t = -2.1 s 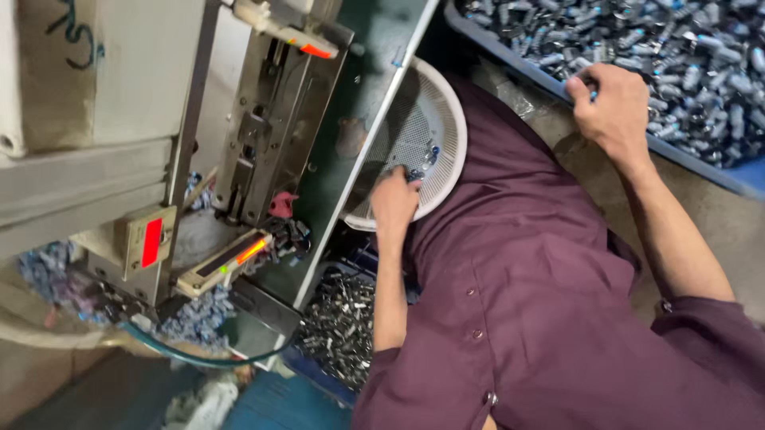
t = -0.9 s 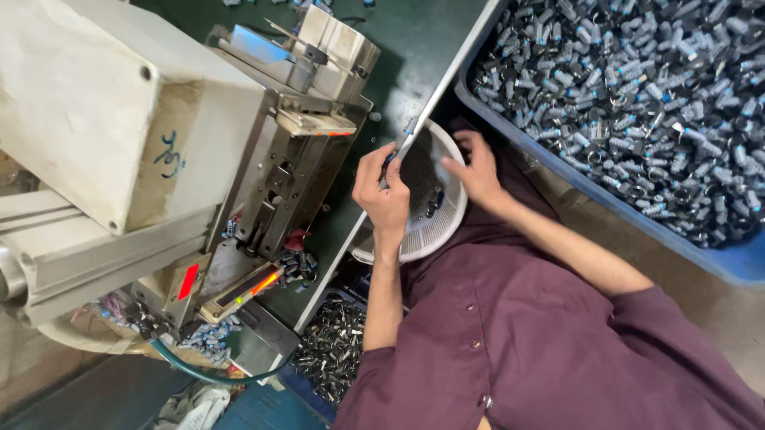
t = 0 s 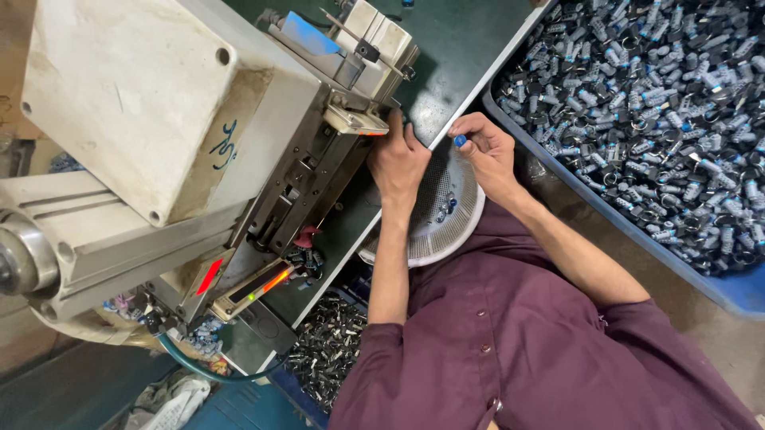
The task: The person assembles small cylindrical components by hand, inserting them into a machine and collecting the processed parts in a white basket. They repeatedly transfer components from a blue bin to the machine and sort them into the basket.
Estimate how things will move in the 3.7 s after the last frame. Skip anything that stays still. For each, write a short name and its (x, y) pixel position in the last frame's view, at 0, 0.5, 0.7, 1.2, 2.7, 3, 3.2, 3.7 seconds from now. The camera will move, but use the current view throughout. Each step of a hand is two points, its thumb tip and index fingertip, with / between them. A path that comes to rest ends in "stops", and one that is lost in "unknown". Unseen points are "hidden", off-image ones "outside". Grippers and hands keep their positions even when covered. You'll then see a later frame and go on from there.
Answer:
white plastic mesh basket: (433, 205) (433, 205) (433, 205) (433, 205) (433, 205) (433, 205) (433, 205) (450, 216)
small grey cylinder with blue cap: (429, 156) (459, 159) (476, 148) (494, 151) (425, 103) hidden hidden hidden
small grey cylinder with blue cap: (460, 141) (475, 147) (490, 134) (493, 124) hidden hidden hidden hidden
left hand: (411, 126)/(399, 107) (448, 156)/(454, 144) (474, 153)/(469, 136) (502, 159)/(501, 131) (441, 93)/(439, 100) (457, 122)/(455, 115) (461, 228)/(453, 205) (446, 299)/(452, 288)
right hand: (460, 145)/(456, 133) (475, 152)/(478, 137) (500, 135)/(487, 128) (508, 112)/(494, 115) unknown

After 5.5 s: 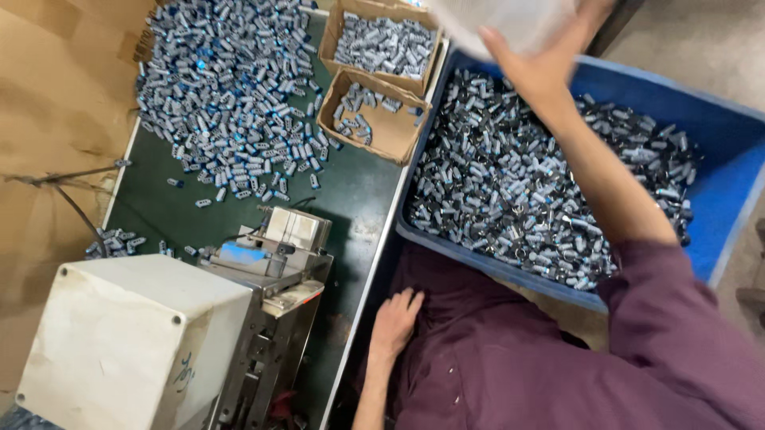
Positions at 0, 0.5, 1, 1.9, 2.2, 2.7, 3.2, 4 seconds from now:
white plastic mesh basket: hidden (522, 307) (417, 342) (398, 336) (407, 326) stops
left hand: (409, 317)/(420, 293) (452, 390)/(441, 349) (396, 426)/(388, 407) (422, 416)/(435, 353) (440, 363)/(447, 321) (601, 274)/(632, 221) (606, 268)/(641, 218) (596, 252)/(614, 222)

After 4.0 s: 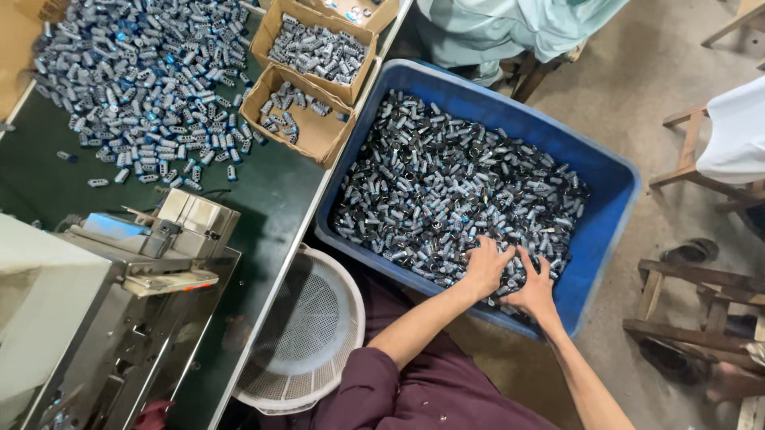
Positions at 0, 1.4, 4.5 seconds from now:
handful of grey and black components: (512, 272) (326, 343) (302, 328)
left hand: (498, 273)/(513, 245) (330, 357)/(310, 326) (338, 305)/(338, 284)
right hand: (499, 301)/(519, 250) (349, 353)/(320, 320) unknown

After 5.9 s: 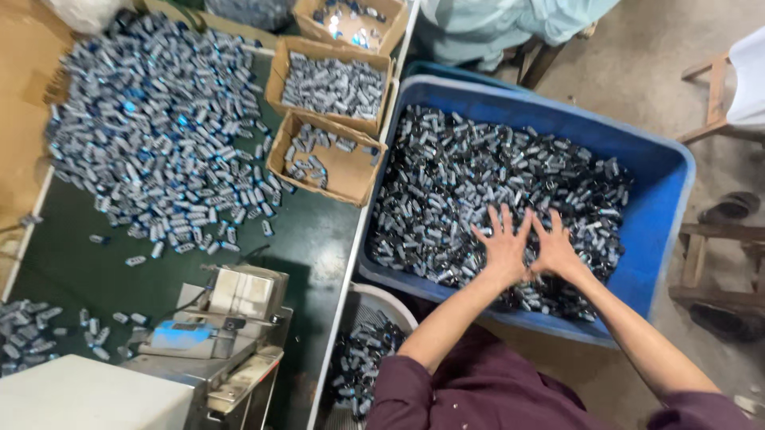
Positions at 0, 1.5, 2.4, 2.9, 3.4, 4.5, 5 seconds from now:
handful of grey and black components: hidden (517, 240) (531, 257) (392, 383) (375, 350) hidden hidden
left hand: (526, 272)/(527, 209) (504, 248)/(504, 227) (524, 287)/(532, 243) (413, 408)/(383, 360) (385, 392)/(350, 356) (500, 174)/(511, 121) (501, 179)/(514, 133)
right hand: (519, 272)/(527, 199) (512, 265)/(515, 212) (519, 270)/(529, 242) (406, 394)/(385, 355) (419, 351)/(396, 321) (504, 192)/(551, 128) (509, 190)/(533, 136)

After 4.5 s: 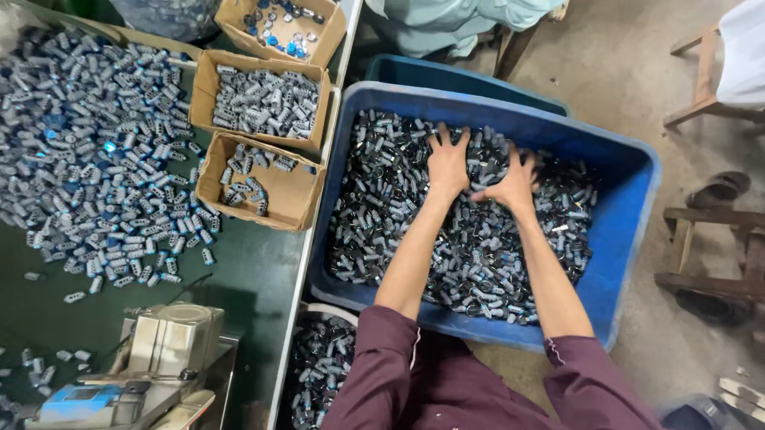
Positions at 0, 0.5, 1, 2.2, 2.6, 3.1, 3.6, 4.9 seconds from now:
white plastic mesh basket: (320, 364) (320, 364) (320, 364) (320, 364) (320, 364) (320, 364) (320, 364) (321, 419)
handful of grey and black components: (483, 167) (482, 172) (480, 189) (360, 426) (321, 414) (316, 400) (316, 400) hidden
left hand: (462, 177)/(469, 122) (464, 182)/(474, 135) (463, 205)/(472, 159) outside/(324, 415) outside/(290, 417) (342, 402)/(306, 389) (341, 402)/(318, 372) outside
right hand: (465, 198)/(510, 129) (471, 195)/(493, 137) (467, 214)/(480, 163) (388, 426)/(360, 366) outside/(299, 387) (324, 395)/(306, 350) (327, 403)/(309, 364) (334, 398)/(316, 390)

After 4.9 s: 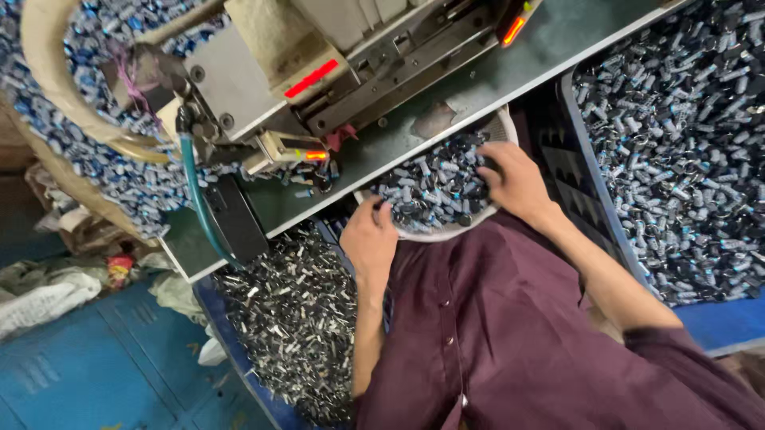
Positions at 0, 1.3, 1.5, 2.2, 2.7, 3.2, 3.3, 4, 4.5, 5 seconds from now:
small grey cylinder with blue cap: hidden (485, 146) (465, 134) hidden hidden hidden hidden hidden hidden hidden
left hand: (386, 207)/(378, 201) (447, 190)/(445, 191) (414, 183)/(419, 183) (406, 183)/(412, 190) (405, 183)/(409, 188) (389, 181)/(398, 192) (393, 182)/(401, 189) (398, 201)/(391, 193) (346, 240)/(341, 235) (418, 198)/(413, 186)
right hand: (481, 171)/(484, 150) (479, 159)/(480, 136) (463, 145)/(464, 117) (421, 85)/(396, 66) outside (447, 150)/(442, 136) (420, 182)/(412, 168) (407, 191)/(412, 178) (395, 82)/(387, 69) (405, 86)/(390, 80)

